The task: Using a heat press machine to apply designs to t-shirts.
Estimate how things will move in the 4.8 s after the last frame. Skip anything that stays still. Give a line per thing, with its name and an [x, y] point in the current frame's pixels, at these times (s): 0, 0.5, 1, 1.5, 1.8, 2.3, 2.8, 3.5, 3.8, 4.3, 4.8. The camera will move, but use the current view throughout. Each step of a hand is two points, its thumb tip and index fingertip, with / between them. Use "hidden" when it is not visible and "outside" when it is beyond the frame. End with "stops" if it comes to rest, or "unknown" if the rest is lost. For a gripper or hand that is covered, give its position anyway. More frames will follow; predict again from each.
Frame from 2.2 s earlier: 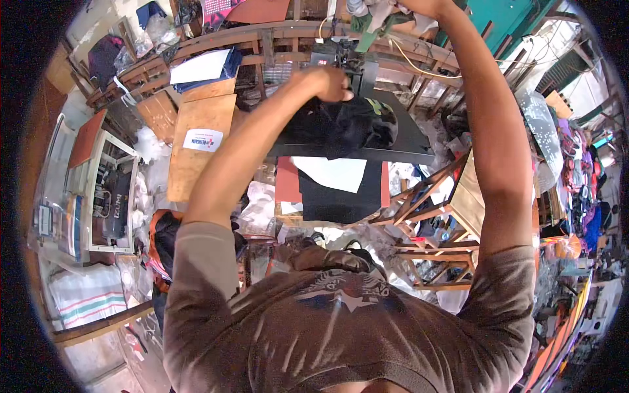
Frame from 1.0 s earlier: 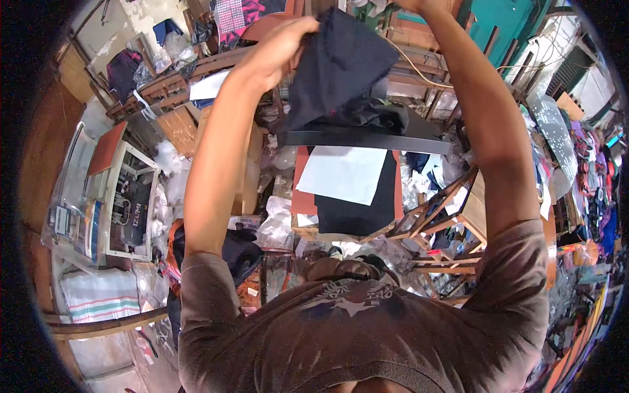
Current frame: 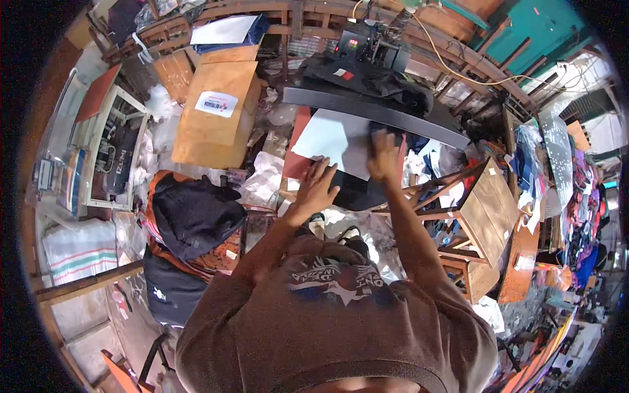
black wiping cloth: [381, 138] [365, 131] [331, 133] [338, 134] [365, 134] [360, 159] [345, 149] [326, 136] [325, 145] [324, 162] [323, 183]
left hand: [337, 186]/[335, 165] [284, 223]/[282, 216] [281, 227]/[281, 223] [282, 225]/[282, 222] [278, 231]/[278, 227] [278, 218]/[278, 216] [275, 225]/[276, 221] [279, 234]/[278, 233] [264, 226]/[264, 225] [275, 226]/[273, 226] [284, 204]/[285, 204]
right hand: [369, 160]/[378, 135] [357, 142]/[351, 137] [332, 141]/[328, 132] [342, 147]/[339, 137] [359, 144]/[360, 133] [365, 195]/[356, 173] [363, 126]/[364, 115] [325, 130]/[326, 122] [342, 117]/[340, 108] [363, 132]/[365, 123] [336, 195]/[337, 188]

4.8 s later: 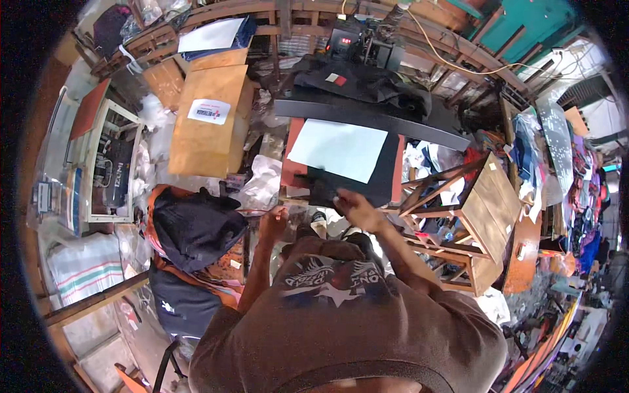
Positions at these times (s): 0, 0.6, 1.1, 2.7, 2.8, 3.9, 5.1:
black wiping cloth: [322, 187] [374, 58] [369, 78] stops
white cover sheet: [338, 148] [338, 148] [338, 148] [347, 142] [347, 143] [352, 138] [375, 156]
left hand: [284, 210]/[285, 209] [292, 212]/[291, 209] [291, 209]/[290, 207] [284, 220]/[282, 218] [285, 220]/[283, 218] [285, 221]/[284, 219] [331, 153]/[318, 128]
right hand: [335, 200]/[336, 193] [379, 73]/[387, 76] [323, 166]/[309, 159] [295, 157]/[299, 150] [296, 156]/[300, 149] [318, 138]/[320, 137] [396, 127]/[400, 128]

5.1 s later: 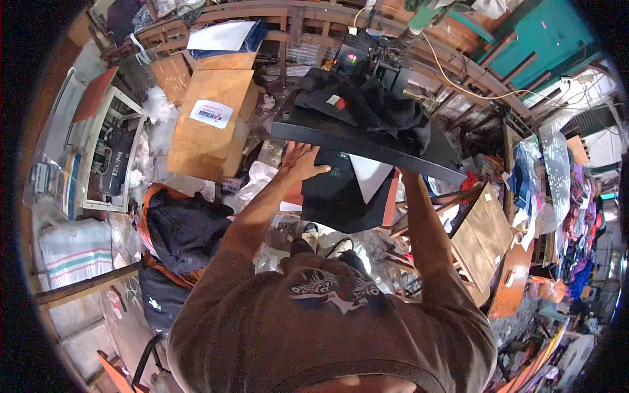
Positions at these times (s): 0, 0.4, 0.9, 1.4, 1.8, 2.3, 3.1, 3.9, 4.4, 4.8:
white cover sheet: [371, 175] [401, 179] [459, 140] [397, 120] [371, 128] stops
black shirt panel with bunny print: [341, 192] [341, 192] [341, 192] [341, 192] [341, 192] [343, 202] [353, 204] [344, 205] [351, 240] [354, 349]
left hand: [327, 170]/[317, 144] [327, 171]/[316, 146] [325, 186]/[317, 171] [301, 211]/[298, 208] [299, 215]/[295, 211] [306, 207]/[304, 208] [311, 220]/[298, 227] [300, 235]/[302, 231] [311, 264]/[301, 268] [315, 318]/[307, 324]
right hand: [395, 148]/[399, 149] [438, 147]/[438, 151] [471, 106]/[471, 112] [328, 64]/[336, 59] [300, 42]/[304, 43] [396, 224]/[387, 230] [377, 227]/[377, 231] [367, 238]/[364, 239] [367, 270]/[369, 270] [391, 311]/[387, 305]

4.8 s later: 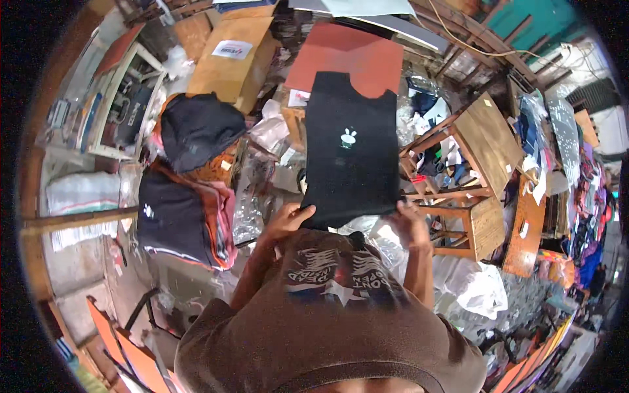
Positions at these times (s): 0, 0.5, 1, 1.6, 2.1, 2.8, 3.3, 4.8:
black shirt panel with bunny print: [351, 152] [205, 215] [98, 224] [81, 203] [118, 220] [158, 224] [173, 220] [162, 212]
left hand: [313, 207]/[305, 220] [142, 223]/[165, 224] [55, 257]/[59, 245] [58, 235]/[63, 230] [118, 247]/[126, 242] [182, 251]/[185, 249] [215, 251]/[216, 252] [192, 218]/[184, 217]
right hand: [400, 203]/[395, 197] [315, 82]/[289, 81] [60, 137]/[62, 138] [66, 155]/[71, 153] [127, 174]/[133, 173] [178, 185]/[182, 184] [204, 185]/[208, 183] [230, 182]/[226, 177]

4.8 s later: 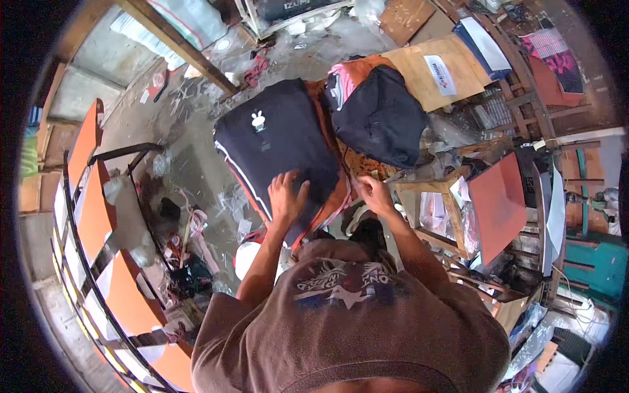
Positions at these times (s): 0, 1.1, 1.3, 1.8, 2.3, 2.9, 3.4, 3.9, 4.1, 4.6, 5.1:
black shirt panel with bunny print: [381, 118] [381, 118] [380, 112] [383, 112] [377, 111] [383, 107] [385, 100] [388, 112] [406, 120] [446, 169] [428, 238]
left hand: [308, 183]/[298, 172] [327, 73]/[312, 66] [341, 78]/[335, 72] [343, 85]/[338, 83] [330, 67]/[330, 61] [340, 67]/[334, 66] [390, 120]/[385, 116] [363, 94]/[364, 83] [366, 96]/[362, 83] [442, 182]/[449, 161] [437, 237]/[442, 241]
right hand: [360, 186]/[359, 177] [412, 158]/[408, 156] [408, 157]/[403, 155] [408, 160]/[404, 157] [401, 150]/[399, 146] [405, 152]/[401, 149] [391, 108]/[379, 116] [417, 114]/[411, 112] [449, 132]/[442, 125] [454, 178]/[452, 178] [452, 256]/[470, 242]

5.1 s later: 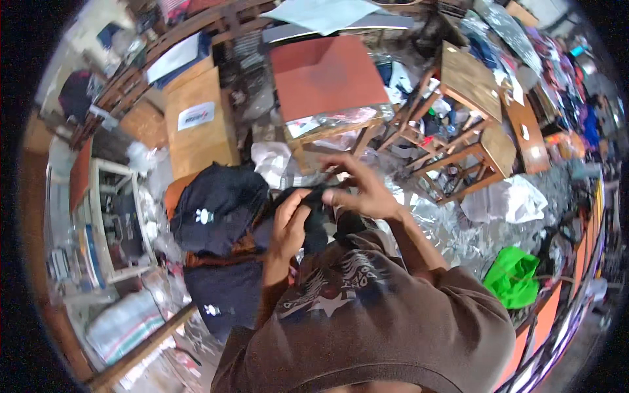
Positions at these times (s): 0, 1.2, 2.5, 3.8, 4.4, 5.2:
black shirt panel with bunny print: [307, 216] [328, 106] [320, 98] [331, 87] [334, 95] [342, 108]
left hand: [308, 205]/[316, 197] [276, 100]/[271, 105] [288, 61]/[279, 52] [329, 122]/[325, 128] [330, 128]/[326, 136] [292, 66]/[283, 63]
right hand: [322, 203]/[318, 167] [372, 67]/[373, 70] [343, 39]/[347, 33] [383, 101]/[395, 101] [386, 112]/[384, 116] [345, 58]/[346, 57]

